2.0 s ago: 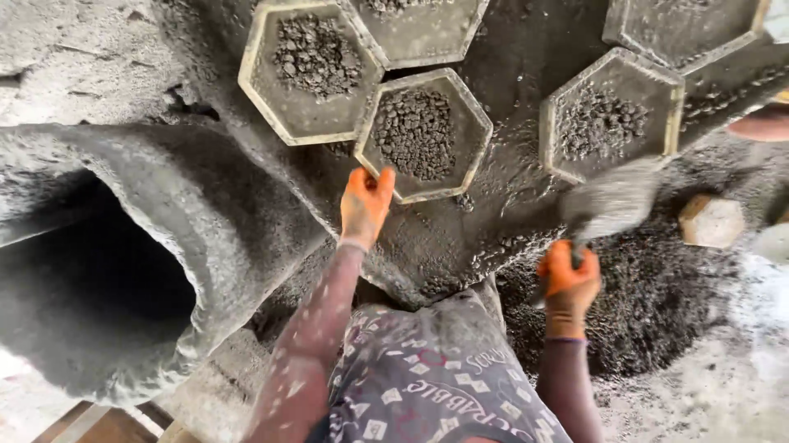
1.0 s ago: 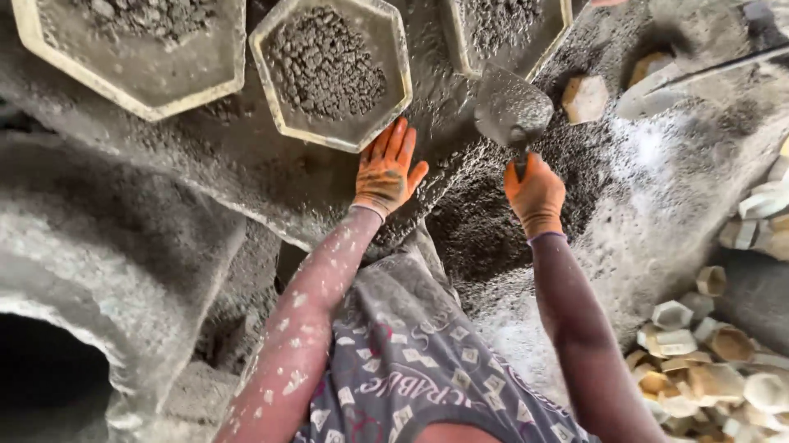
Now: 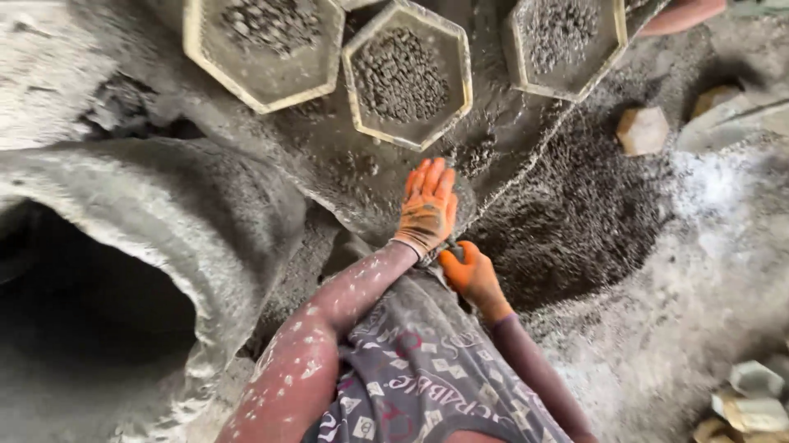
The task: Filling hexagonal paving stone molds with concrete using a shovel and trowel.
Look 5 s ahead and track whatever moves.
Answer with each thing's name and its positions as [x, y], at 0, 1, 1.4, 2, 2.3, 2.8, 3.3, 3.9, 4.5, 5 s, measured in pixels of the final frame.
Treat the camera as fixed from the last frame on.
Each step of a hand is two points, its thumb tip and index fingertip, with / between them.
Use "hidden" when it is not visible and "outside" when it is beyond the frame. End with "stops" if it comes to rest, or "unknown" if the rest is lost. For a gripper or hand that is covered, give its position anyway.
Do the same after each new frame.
metal trowel: [454, 221] [444, 86] [443, 178] [529, 282] [509, 251] [510, 155] [528, 143] [602, 185] [541, 89] [415, 83]
left hand: [452, 198]/[448, 172] [377, 210]/[367, 195] [421, 220]/[421, 203] [524, 199]/[530, 172] [519, 190]/[530, 162] [496, 188]/[499, 159] [506, 187]/[511, 158] [532, 187]/[536, 158] [417, 244]/[413, 227] [382, 242]/[377, 226]
right hand: [442, 255]/[445, 256] [438, 151]/[441, 153] [455, 218]/[459, 232] [518, 297]/[509, 307] [504, 267]/[493, 279] [503, 157]/[496, 165] [520, 149]/[513, 156] [589, 226]/[581, 229] [529, 158]/[542, 167] [427, 134]/[432, 146]

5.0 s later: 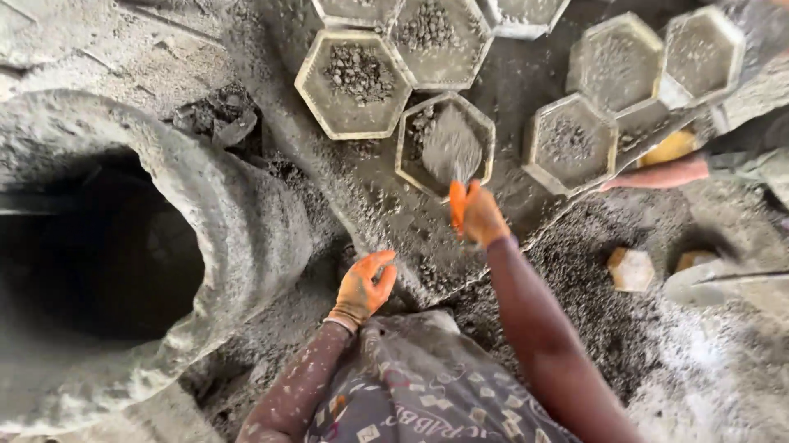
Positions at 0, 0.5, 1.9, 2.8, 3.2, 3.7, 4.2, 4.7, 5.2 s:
metal trowel: [452, 150] [434, 170] [462, 163] [603, 349] [438, 143] [488, 139] [461, 154] [608, 209] [638, 143]
hexagonal paving mold: [444, 145] [444, 145] [444, 145] [444, 145] [444, 145] [444, 145] [446, 145] [479, 155] [547, 118]
left hand: [391, 272]/[391, 256] [403, 257]/[403, 242] [456, 151]/[442, 119] [472, 284]/[474, 271] [393, 260]/[394, 252] [357, 209]/[350, 198] [407, 167]/[393, 157] [447, 186]/[444, 195] [510, 142]/[505, 150]
right hand: [452, 190]/[453, 203] [443, 203]/[454, 223] [468, 178]/[478, 192] [571, 383]/[579, 381] [457, 191]/[459, 197] [481, 182]/[475, 192] [457, 187]/[458, 208] [561, 219]/[557, 222] [590, 142]/[594, 155]

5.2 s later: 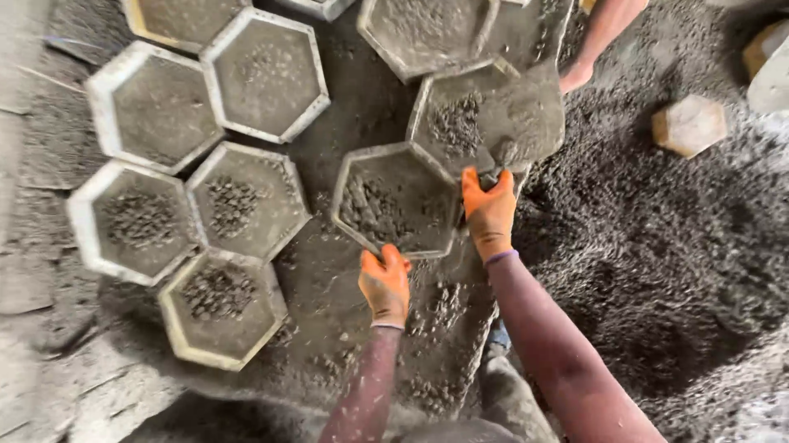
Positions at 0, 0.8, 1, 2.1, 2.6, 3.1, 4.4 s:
metal trowel: [520, 123] hidden hidden [475, 335] [465, 346] [488, 322] [325, 377]
hexagonal paving mold: [396, 202] [416, 40] [417, 54] [391, 71] stops
hexagonal paving mold: [223, 308] [223, 308] [223, 308] [223, 315] [364, 321] [382, 342] [421, 225]
left hand: [388, 243]/[393, 250] [386, 53]/[388, 65] [382, 56]/[386, 62] [257, 323]/[275, 332] [421, 342]/[439, 358] [361, 357]/[338, 348] [287, 332]/[278, 321]
right hand: [468, 169]/[488, 169] [539, 11]/[533, 23] [556, 20]/[538, 38] [499, 398]/[503, 393] [506, 435]/[506, 422] [511, 402]/[514, 389] [392, 431]/[379, 392]

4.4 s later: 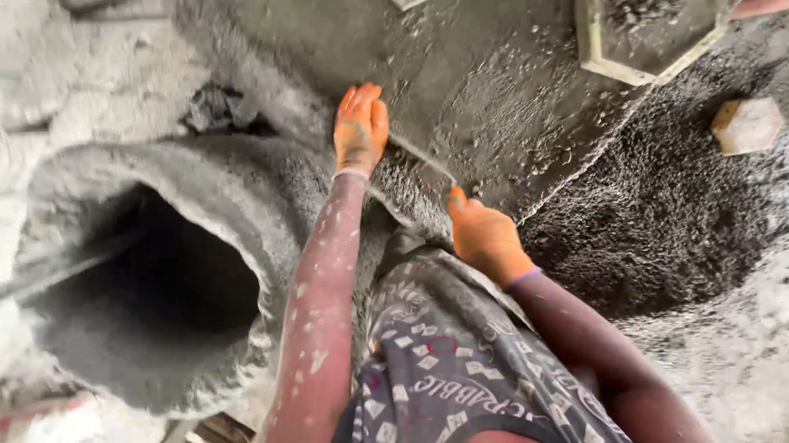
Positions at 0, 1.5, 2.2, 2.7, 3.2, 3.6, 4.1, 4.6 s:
metal trowel: [417, 155] [661, 52] [717, 114] [708, 207] outside outside outside [635, 0]
hexagonal paving mold: [651, 31] [651, 31] [651, 31] outside outside stops
left hand: [379, 103]/[374, 88] [394, 186]/[390, 165] [551, 102]/[538, 96] [579, 8]/[563, 21] [422, 175]/[411, 159] [414, 173]/[407, 160] [415, 171]/[409, 160] [414, 177]/[410, 167]
right hand: [464, 222]/[461, 188] [628, 163]/[620, 137] [646, 177]/[637, 190] [650, 261]/[665, 258] [682, 45]/[698, 34] [669, 75]/[672, 66] [700, 77]/[726, 59] [626, 61]/[635, 71]

